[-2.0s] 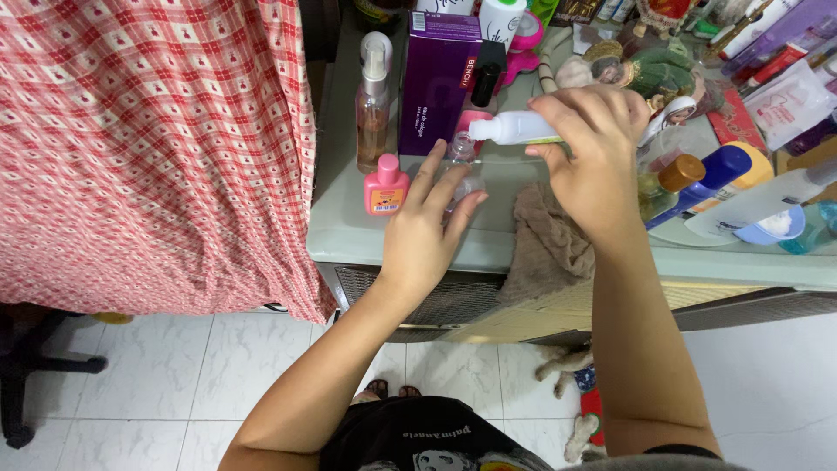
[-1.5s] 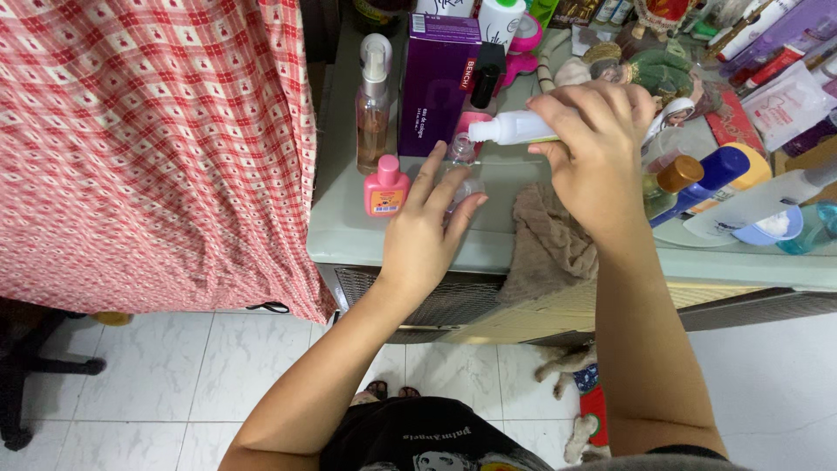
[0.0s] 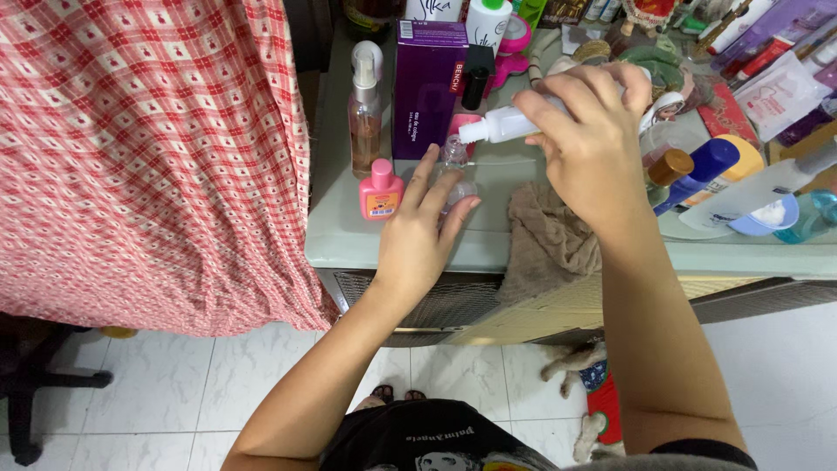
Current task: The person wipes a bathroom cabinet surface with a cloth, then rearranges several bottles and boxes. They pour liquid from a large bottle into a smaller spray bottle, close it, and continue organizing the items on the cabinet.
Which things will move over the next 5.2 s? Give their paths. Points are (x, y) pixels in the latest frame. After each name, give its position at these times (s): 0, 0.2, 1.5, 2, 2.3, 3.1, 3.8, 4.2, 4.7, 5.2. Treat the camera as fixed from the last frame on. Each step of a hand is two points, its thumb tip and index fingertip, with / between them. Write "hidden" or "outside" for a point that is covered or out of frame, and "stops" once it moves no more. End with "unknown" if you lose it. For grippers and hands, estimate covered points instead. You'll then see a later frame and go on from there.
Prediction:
large translucent cologne bottle with green label: (547, 111) (546, 111) (554, 107) (555, 106) (555, 105) (557, 102) (560, 97) (561, 94) (562, 87) (561, 80)
right hand: (535, 133)/(526, 106) (536, 133)/(527, 107) (539, 132)/(528, 105) (540, 130)/(526, 105) (539, 130)/(527, 104) (543, 121)/(527, 101) (553, 115)/(528, 101) (555, 114)/(526, 101) (553, 114)/(523, 101) (538, 117)/(517, 100)

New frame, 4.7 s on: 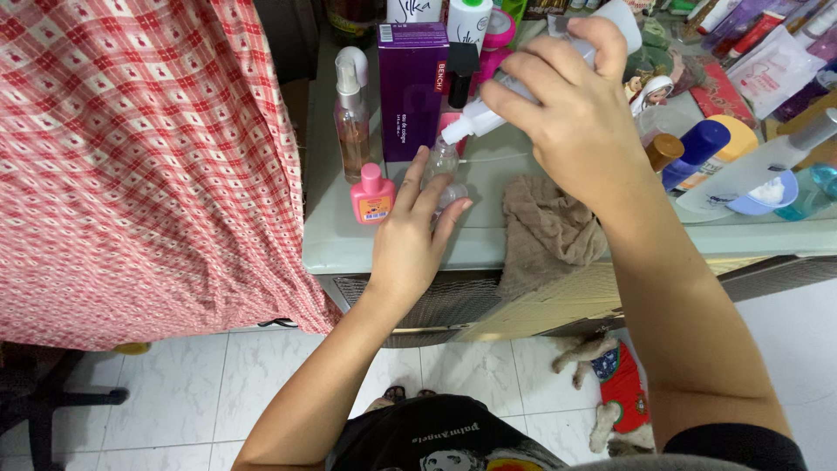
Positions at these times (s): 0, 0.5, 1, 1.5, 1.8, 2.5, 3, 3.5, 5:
large translucent cologne bottle with green label: (536, 77) (534, 70) (532, 65) (529, 62) (529, 62) (526, 62) (526, 65) (538, 72) (533, 185)
small translucent white bottle cap: (454, 195) (454, 195) (455, 196) (455, 195) (455, 196) (454, 197) (452, 199) (434, 191) (467, 144)
small clear spray bottle: (442, 169) (442, 169) (444, 170) (442, 169) (443, 170) (441, 170) (439, 171) (461, 176) (461, 176)
left hand: (467, 205)/(447, 178) (467, 206)/(447, 179) (468, 206)/(447, 181) (468, 205)/(447, 180) (469, 205)/(449, 179) (467, 208)/(447, 183) (466, 209)/(444, 183) (447, 204)/(426, 175) (486, 148)/(468, 130)
right hand: (529, 105)/(499, 94) (514, 109)/(492, 94) (507, 103)/(487, 92) (504, 103)/(487, 89) (503, 107)/(486, 93) (499, 106)/(482, 94) (501, 103)/(483, 93) (520, 105)/(492, 86) (509, 202)/(545, 166)

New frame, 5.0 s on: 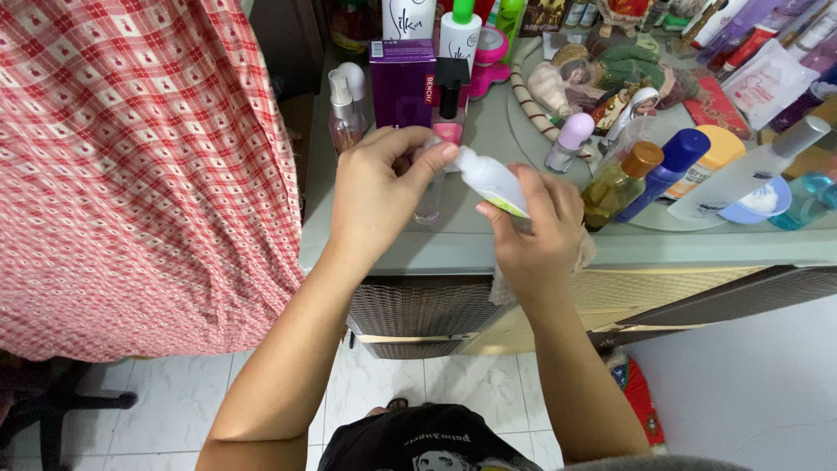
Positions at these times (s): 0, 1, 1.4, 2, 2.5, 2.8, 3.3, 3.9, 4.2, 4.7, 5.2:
large translucent cologne bottle with green label: (504, 188) (506, 225) (492, 220) (468, 163) (436, 161) stops
small translucent white bottle cap: (438, 149) (467, 196) (467, 182) (500, 117) (462, 108) stops
small clear spray bottle: (428, 196) (428, 196) (428, 196) (428, 196) (418, 178) (420, 176) (417, 176) (414, 176) (413, 181) (415, 202) (418, 214)
teal spray pump with tube: hidden hidden hidden hidden hidden hidden hidden outside (526, 33) (442, 156) (446, 163)
left hand: (452, 151)/(437, 135) (474, 215)/(471, 182) (486, 203)/(470, 172) (444, 229)/(390, 179) (438, 213)/(393, 169) (438, 209)/(400, 168) (439, 213)/(399, 170) (438, 203)/(406, 164) (438, 209)/(408, 168) (440, 224)/(410, 182) (442, 232)/(414, 188)
right hand: (480, 205)/(512, 170) (466, 246)/(500, 208) (466, 241)/(492, 202) (466, 177)/(487, 139) (517, 159)/(509, 126) (473, 158)/(472, 148) (487, 150)/(480, 138) (568, 45)/(577, 15) (502, 78)/(507, 50) (449, 182)/(446, 123) (445, 188)/(444, 135)

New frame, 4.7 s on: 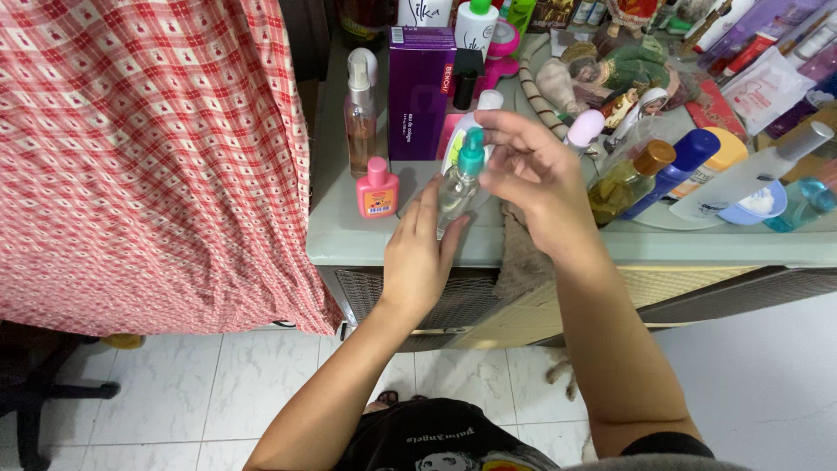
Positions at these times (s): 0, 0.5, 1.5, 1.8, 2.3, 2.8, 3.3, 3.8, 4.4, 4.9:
small clear spray bottle: (455, 196) (461, 209) (473, 264) (461, 238) (462, 231) (443, 230) (429, 227) (353, 228) (314, 232) (471, 210)
teal spray pump with tube: (472, 152) (478, 159) (491, 193) (486, 176) (485, 174) (459, 168) (450, 162) (379, 164) (329, 177) (430, 169)
tall amber perfume spray bottle: (361, 123) (361, 123) (361, 123) (361, 123) (361, 123) (361, 123) (361, 123) (361, 123) (364, 124) (579, 26)
left hand: (462, 220)/(435, 176) (465, 228)/(440, 182) (468, 278)/(473, 224) (457, 257)/(456, 205) (455, 249)/(453, 197) (449, 247)/(446, 194) (443, 240)/(434, 194) (391, 238)/(361, 196) (359, 248)/(327, 204) (443, 241)/(421, 193)
right hand: (478, 178)/(479, 119) (475, 183)/(477, 131) (496, 205)/(474, 175) (499, 196)/(476, 154) (488, 196)/(464, 112) (468, 198)/(455, 86) (446, 181)/(449, 96) (433, 130)/(429, 53) (354, 88)/(366, 56) outside

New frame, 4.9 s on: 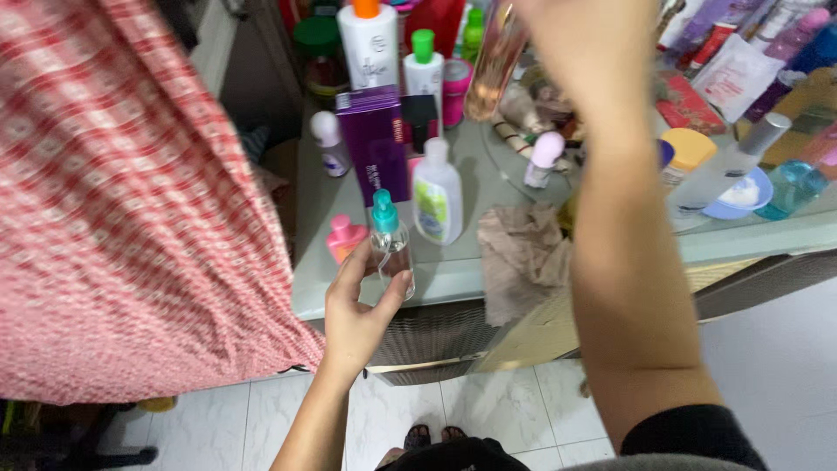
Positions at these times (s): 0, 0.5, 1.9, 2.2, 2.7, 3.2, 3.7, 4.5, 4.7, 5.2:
large translucent cologne bottle with green label: (438, 200) (438, 200) (438, 200) (438, 200) (438, 200) (438, 200) (438, 200) (443, 223) (390, 288) (272, 284)
small translucent white bottle cap: (437, 149) (437, 149) (437, 149) (437, 149) (437, 149) (437, 149) (437, 149) (461, 169) (389, 246) (227, 249)
small clear spray bottle: (392, 259) (400, 259) (402, 254) (409, 243) (471, 224) (464, 148) (453, 138) (436, 147) stops
teal spray pump with tube: (383, 212) (395, 213) (395, 209) (402, 195) (492, 164) (468, 104) (454, 102) (440, 109) stops
tall amber perfume spray bottle: (494, 63) (457, 120) (448, 116) (442, 100) stops
left hand: (406, 278)/(379, 235) (418, 274)/(386, 233) (418, 271)/(388, 230) (424, 260)/(392, 219) (477, 254)/(437, 201) (410, 258)/(397, 232) (403, 261)/(393, 237) (402, 298)/(373, 269) (408, 326)/(347, 279) (307, 303)/(251, 285)
right hand: (523, 9)/outside (447, 92)/(465, 61) (440, 104)/(446, 49) (456, 100)/(477, 26) (481, 210)/(489, 171) (458, 139)/(476, 119) (450, 141)/(464, 118) (450, 241)/(457, 208) (408, 304)/(403, 267) (379, 298)/(374, 262)

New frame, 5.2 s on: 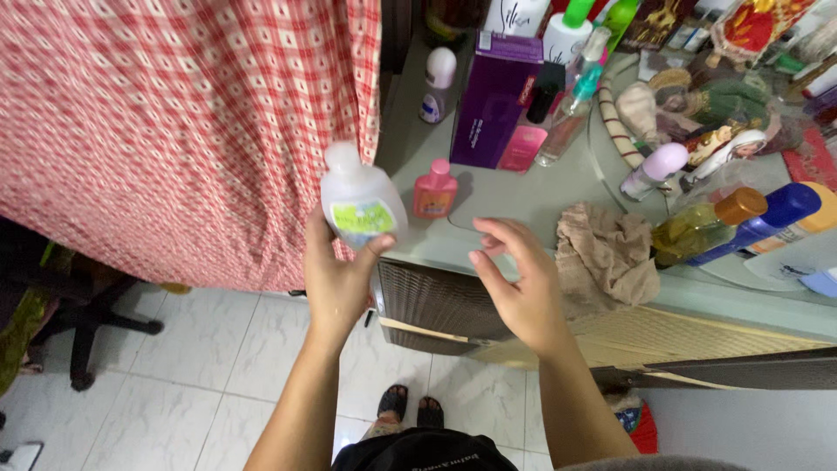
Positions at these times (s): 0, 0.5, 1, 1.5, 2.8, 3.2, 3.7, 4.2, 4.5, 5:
large translucent cologne bottle with green label: (362, 207) (395, 147) (422, 125) (426, 120) stops
small translucent white bottle cap: (343, 157) (396, 98) (431, 72) (435, 66) (444, 56) stops
small pink bottle with orange label: (434, 192) (442, 195) (542, 175) (565, 156) (568, 144) stops
white roll-on deodorant: (437, 86) (437, 86) (437, 86) (437, 86) (437, 86) (437, 86) (445, 53) (574, 21) (509, 172) (498, 164)
left hand: (393, 237)/(345, 201) (409, 188)/(375, 154) (436, 168)/(385, 128) (439, 168)/(383, 121) (532, 194)/(531, 170) (461, 186)/(451, 161) (466, 186)/(451, 157) (468, 192)/(454, 170) (469, 197)/(460, 180) (467, 190)/(459, 181)
right hand: (470, 255)/(480, 218) (446, 220)/(468, 174) (537, 187)/(553, 164) (562, 166)/(576, 146) (615, 130)/(630, 105) (470, 39)/(458, 12) (463, 60)/(450, 37) outside (500, 142)/(540, 149) (508, 169)/(529, 171)

